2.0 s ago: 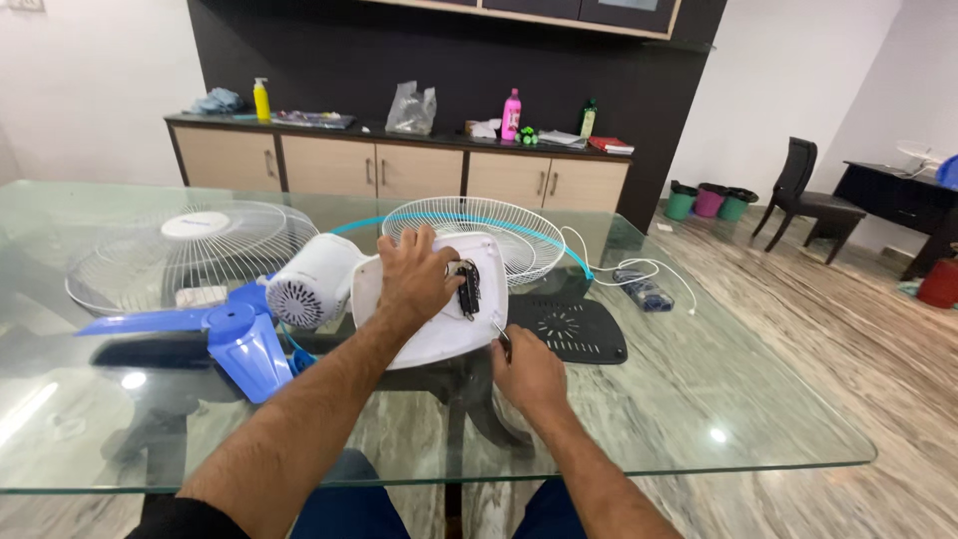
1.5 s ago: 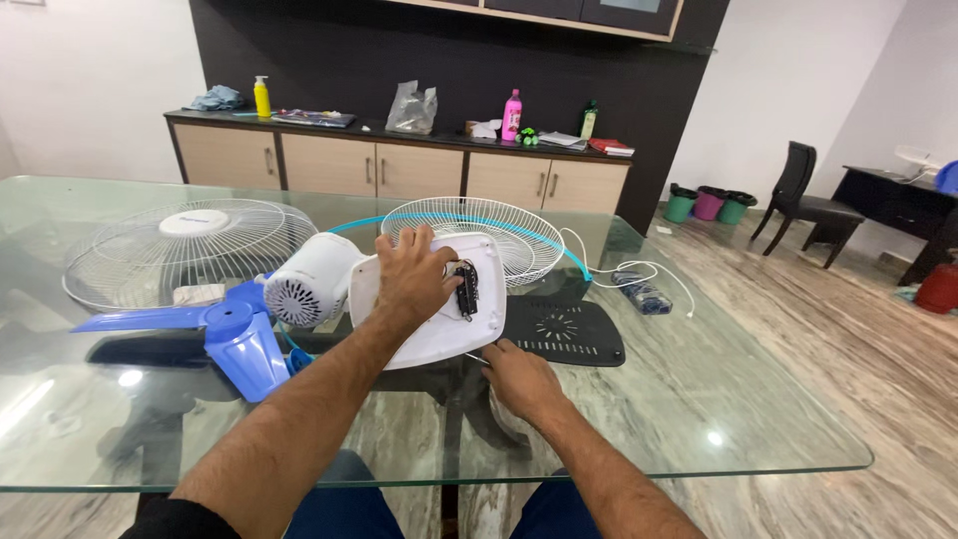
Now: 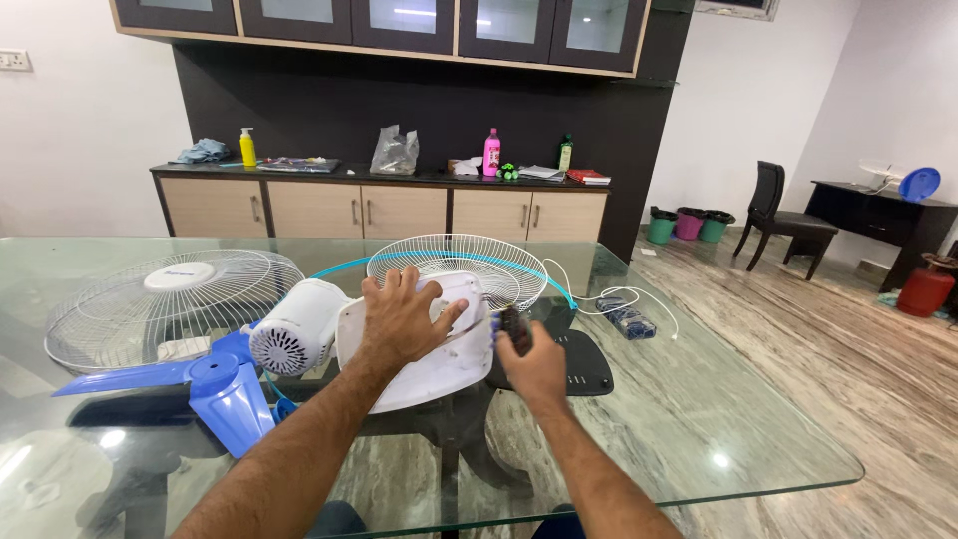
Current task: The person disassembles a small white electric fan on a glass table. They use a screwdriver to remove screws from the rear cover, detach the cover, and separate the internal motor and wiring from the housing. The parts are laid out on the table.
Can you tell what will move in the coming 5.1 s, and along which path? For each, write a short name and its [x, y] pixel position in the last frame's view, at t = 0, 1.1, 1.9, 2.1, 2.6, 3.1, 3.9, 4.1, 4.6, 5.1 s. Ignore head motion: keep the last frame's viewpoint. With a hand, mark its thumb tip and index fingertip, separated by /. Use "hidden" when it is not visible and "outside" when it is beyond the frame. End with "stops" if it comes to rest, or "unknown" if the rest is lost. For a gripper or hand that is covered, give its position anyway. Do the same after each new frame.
white plastic fan base: [418, 344] [418, 353] [419, 342] [419, 342] [419, 342] [419, 342] [423, 347] [424, 349] [451, 338] [571, 296]
switch assembly with blue buttons and wires: [512, 328] [502, 312] [571, 256] [607, 255] [644, 323] [640, 348] [643, 380] stops
green-handled screwdriver: hidden [542, 316] [598, 274] [629, 279] hidden hidden [523, 367] [516, 374] [540, 371] hidden
left hand: [464, 309]/[435, 294] [453, 306]/[444, 292] [535, 427]/[538, 438] [517, 386]/[523, 381] [449, 285]/[449, 260] [357, 300]/[308, 271] [378, 364]/[358, 342] [374, 371]/[357, 353] [393, 360]/[383, 339] [399, 320]/[381, 290]
right hand: [500, 336]/[517, 337] [521, 310]/[519, 318] [573, 261]/[573, 275] [603, 262]/[605, 275] [632, 314]/[640, 341] [653, 341]/[650, 347] [511, 372]/[527, 384] [503, 368]/[505, 377] [521, 363]/[543, 352] [606, 344]/[599, 347]

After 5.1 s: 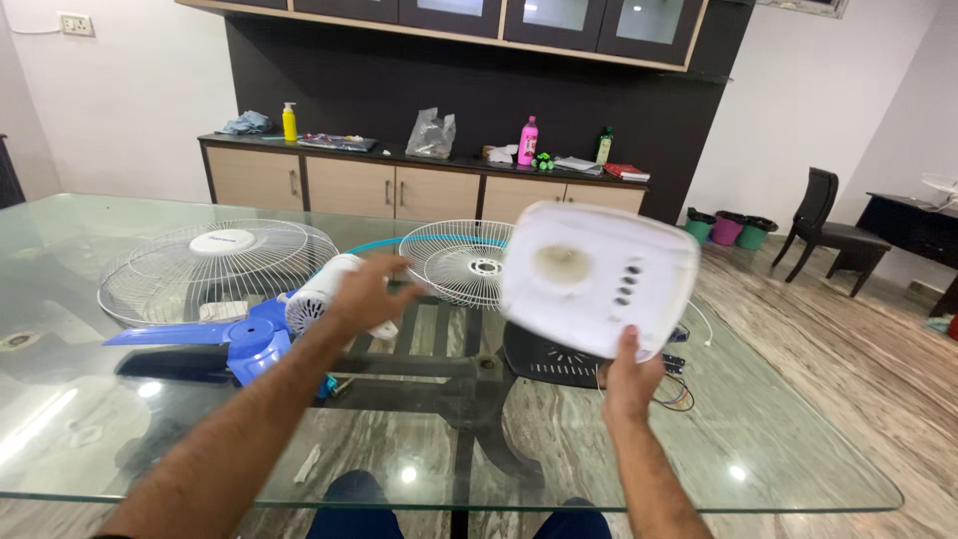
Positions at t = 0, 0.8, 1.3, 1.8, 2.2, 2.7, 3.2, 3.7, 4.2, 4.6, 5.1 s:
white plastic fan base: [597, 280] [593, 297] [580, 306] stops
green-handled screwdriver: hidden hidden [647, 334] [574, 312] [513, 355] [524, 358] [523, 362] [497, 368] [511, 363] stops
white fan motor housing: [329, 296] [367, 312] [409, 332] [420, 328] [416, 323] [423, 332] [427, 339] [428, 361] [448, 348] stops
left hand: [424, 291]/[408, 261] [351, 336]/[343, 285] [373, 347]/[402, 294] [466, 330]/[446, 296] [462, 322]/[427, 277] [450, 345]/[434, 293] [461, 329]/[448, 305] [471, 327]/[452, 335] [468, 320]/[474, 305] [473, 295]/[450, 306] [465, 295]/[447, 274]
right hand: [630, 331]/[621, 333] [622, 340]/[659, 343] [640, 351]/[665, 325] [560, 315]/[582, 290] [502, 346]/[503, 338] [513, 349]/[511, 340] [510, 353]/[505, 341] [480, 371]/[489, 352] [491, 357]/[506, 350] [493, 355]/[506, 342] [500, 353]/[504, 342]

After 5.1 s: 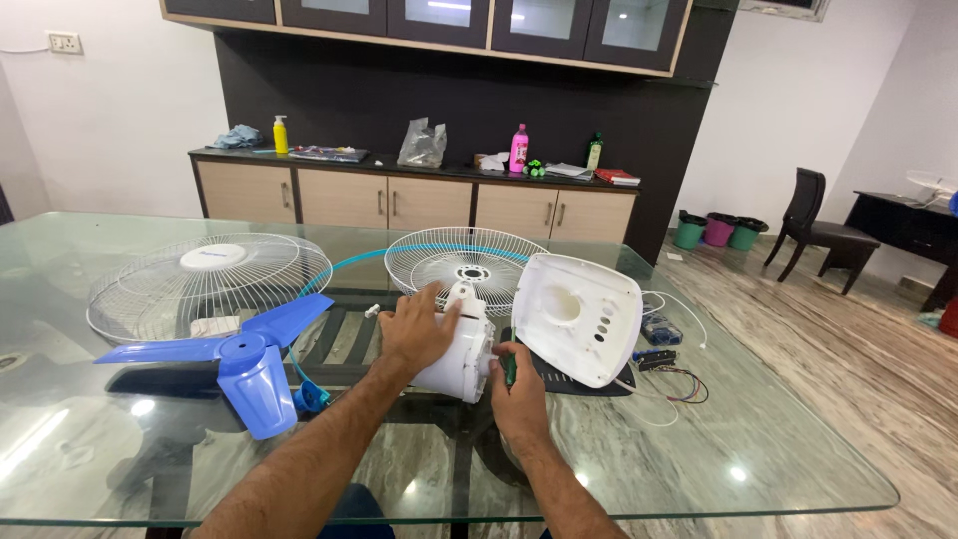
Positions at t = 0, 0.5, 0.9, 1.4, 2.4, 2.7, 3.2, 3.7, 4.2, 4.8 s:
white plastic fan base: [576, 317] [576, 317] [576, 317] [576, 317] [576, 318] [600, 305] [502, 293] [453, 349] [492, 320] [641, 301]
green-handled screwdriver: [509, 368] [511, 367] [510, 365] [501, 365] [635, 343] [662, 339] [593, 328] [542, 362] [600, 341] [669, 378]
white fan motor housing: [448, 356] [447, 360] [448, 355] [444, 351] [298, 307] [296, 306] [304, 312] stops
blue three-blade fan propeller: [242, 349] [242, 349] [242, 349] [242, 349] [162, 345] [170, 348] stops
left hand: [459, 304]/[440, 283] [482, 331]/[440, 305] [484, 330]/[450, 311] [465, 398]/[462, 307] [327, 346]/[320, 271] [335, 338]/[319, 269] [399, 278]/[394, 242] [394, 326]/[390, 325] [419, 341]/[408, 310] [637, 333]/[592, 255]
right hand: [494, 362]/[498, 350] [494, 363]/[501, 348] [492, 369]/[500, 346] [489, 366]/[500, 342] [621, 338]/[640, 335] [653, 330]/[663, 329] [578, 305]/[583, 300] [523, 348]/[533, 337] [567, 325]/[614, 303] [638, 374]/[657, 344]

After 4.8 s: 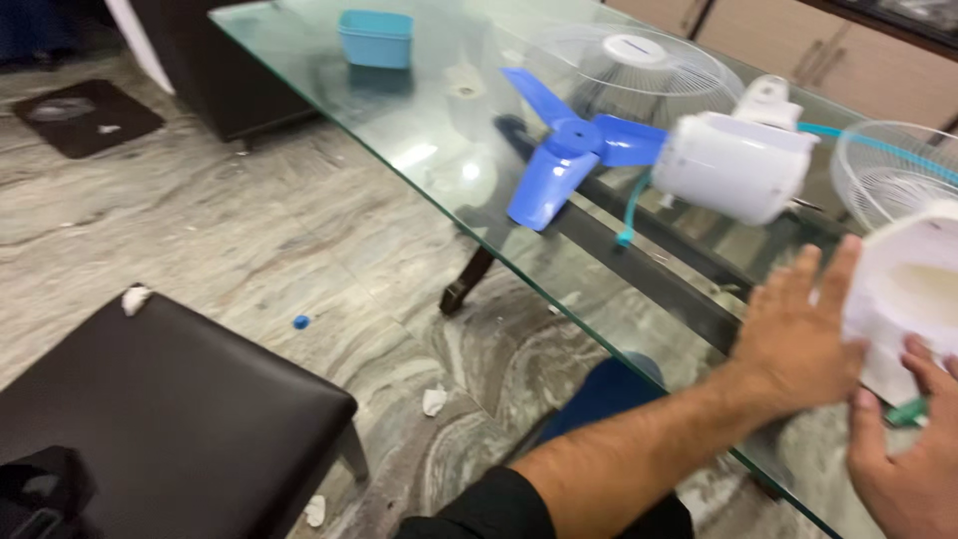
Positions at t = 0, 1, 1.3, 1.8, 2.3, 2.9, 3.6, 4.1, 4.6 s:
white plastic fan base: [916, 307] [679, 307] [716, 292] [678, 280] [668, 262] stops
green-handled screwdriver: [907, 412] [601, 359] [636, 342] [857, 395] [772, 368] [748, 364] [730, 381] [728, 385] [822, 416]
black vented cover plate: [859, 363] [859, 363] [859, 363] [859, 363] [859, 363] [859, 363] [859, 363] [766, 358] [722, 357]
left hand: [869, 345]/[844, 233] [580, 333]/[548, 265] [602, 315]/[605, 250] [637, 376]/[633, 337] [628, 368]/[613, 322] [627, 365]/[611, 323] [627, 363]/[599, 314] [621, 357]/[585, 306] [617, 356]/[580, 307]
right hand: [855, 393]/[904, 366] [582, 371]/[601, 329] [628, 336]/[629, 314] [848, 372]/[837, 362] [744, 364]/[738, 363] [725, 364]/[718, 364] [727, 366]/[726, 356] [720, 373]/[714, 365] [806, 408]/[809, 392]

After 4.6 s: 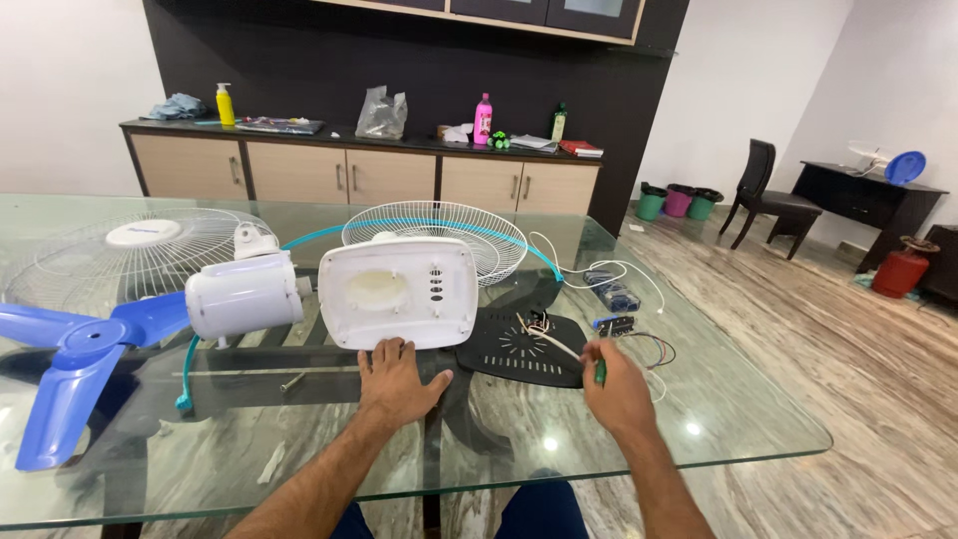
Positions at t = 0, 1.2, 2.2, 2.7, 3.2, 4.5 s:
green-handled screwdriver: [599, 368] [570, 355] [508, 353] [508, 361] [502, 362] [497, 366]
left hand: [444, 380]/[403, 346] [530, 395]/[524, 367] [482, 366]/[482, 348] [479, 359]/[472, 349] [478, 353]/[477, 348] [470, 349]/[476, 351]
right hand: [587, 366]/[586, 353] [541, 354]/[550, 345] [485, 352]/[485, 349] [486, 357]/[485, 352] [484, 359]/[483, 345] [477, 362]/[481, 355]

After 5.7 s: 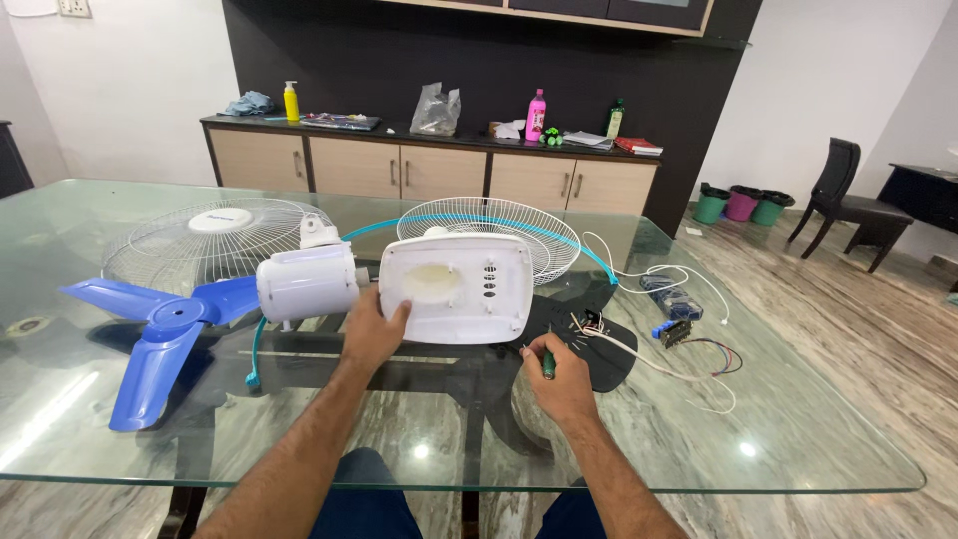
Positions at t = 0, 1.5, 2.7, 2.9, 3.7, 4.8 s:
green-handled screwdriver: [548, 361] [546, 266] [549, 268] [553, 272] [552, 267] [542, 271]
left hand: [403, 297]/[374, 277] [501, 250]/[527, 228] [498, 261]/[528, 234] [498, 262]/[527, 233] [504, 259]/[527, 232] [511, 255]/[528, 233]
right hand: [526, 353]/[531, 354] [527, 256]/[537, 254] [532, 255]/[541, 256] [536, 259]/[544, 258] [537, 254]/[541, 254] [537, 252]/[545, 261]

